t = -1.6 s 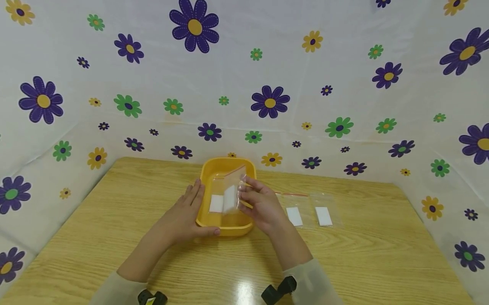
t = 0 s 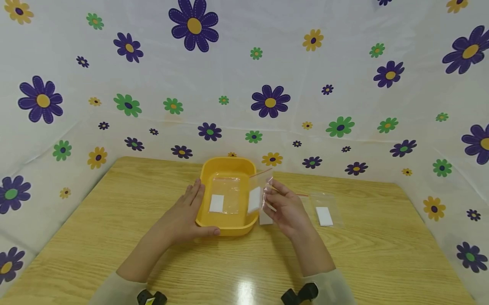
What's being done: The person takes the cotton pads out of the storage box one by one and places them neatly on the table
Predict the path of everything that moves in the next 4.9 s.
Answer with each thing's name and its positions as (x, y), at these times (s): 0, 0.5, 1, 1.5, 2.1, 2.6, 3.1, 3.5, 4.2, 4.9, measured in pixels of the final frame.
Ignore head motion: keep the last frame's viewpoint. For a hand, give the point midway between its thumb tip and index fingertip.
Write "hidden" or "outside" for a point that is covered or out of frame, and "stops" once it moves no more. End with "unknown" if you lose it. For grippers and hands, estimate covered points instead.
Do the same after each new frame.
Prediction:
cotton pad in clear zip bag: (258, 191) (266, 192) (274, 193) (283, 194) (306, 191) (316, 190) (323, 191) (329, 192) (338, 194) (343, 201)
right hand: (258, 184) (266, 183) (272, 185) (280, 186) (301, 183) (311, 183) (317, 185) (323, 184) (332, 187) (337, 191)

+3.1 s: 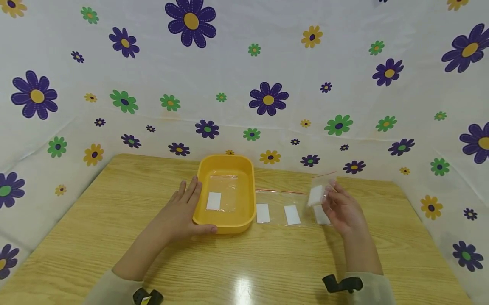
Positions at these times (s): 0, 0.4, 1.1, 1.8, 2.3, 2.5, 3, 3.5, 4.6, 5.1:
cotton pad in clear zip bag: (321, 190) (326, 190) (336, 193) (340, 199) (342, 203) (343, 204) (342, 205) (344, 207) hidden hidden
right hand: (315, 183) (321, 183) (329, 186) (335, 189) (337, 192) (338, 193) (338, 194) (344, 198) (320, 179) (300, 180)

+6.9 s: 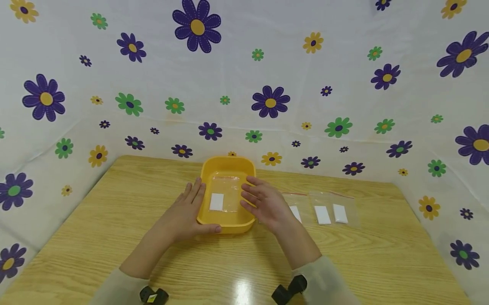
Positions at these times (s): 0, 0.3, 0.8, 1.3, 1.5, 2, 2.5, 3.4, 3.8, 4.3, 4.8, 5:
cotton pad in clear zip bag: (224, 195) (224, 195) (224, 195) (224, 195) (224, 195) (217, 193) (217, 194) (216, 195) (220, 192) (228, 188) (231, 190) (234, 191)
right hand: (241, 181) (233, 181) (227, 182) (227, 182) (227, 182) (224, 183) (221, 183) (215, 188) (215, 183) (224, 179) (228, 180) (232, 181)

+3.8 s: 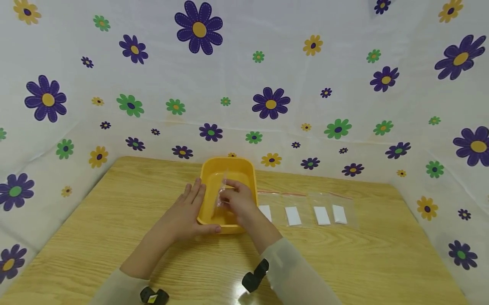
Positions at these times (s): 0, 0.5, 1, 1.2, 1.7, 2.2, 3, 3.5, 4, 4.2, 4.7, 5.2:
cotton pad in clear zip bag: (220, 193) (228, 189) (232, 191) (235, 191) (246, 192) (262, 190) (290, 194) (308, 195) (320, 197) (325, 198) (337, 201) (348, 204)
right hand: (215, 184) (224, 180) (229, 181) (232, 181) (243, 180) (258, 180) (285, 185) (301, 187) (312, 186) (317, 187) (330, 191) (339, 192)

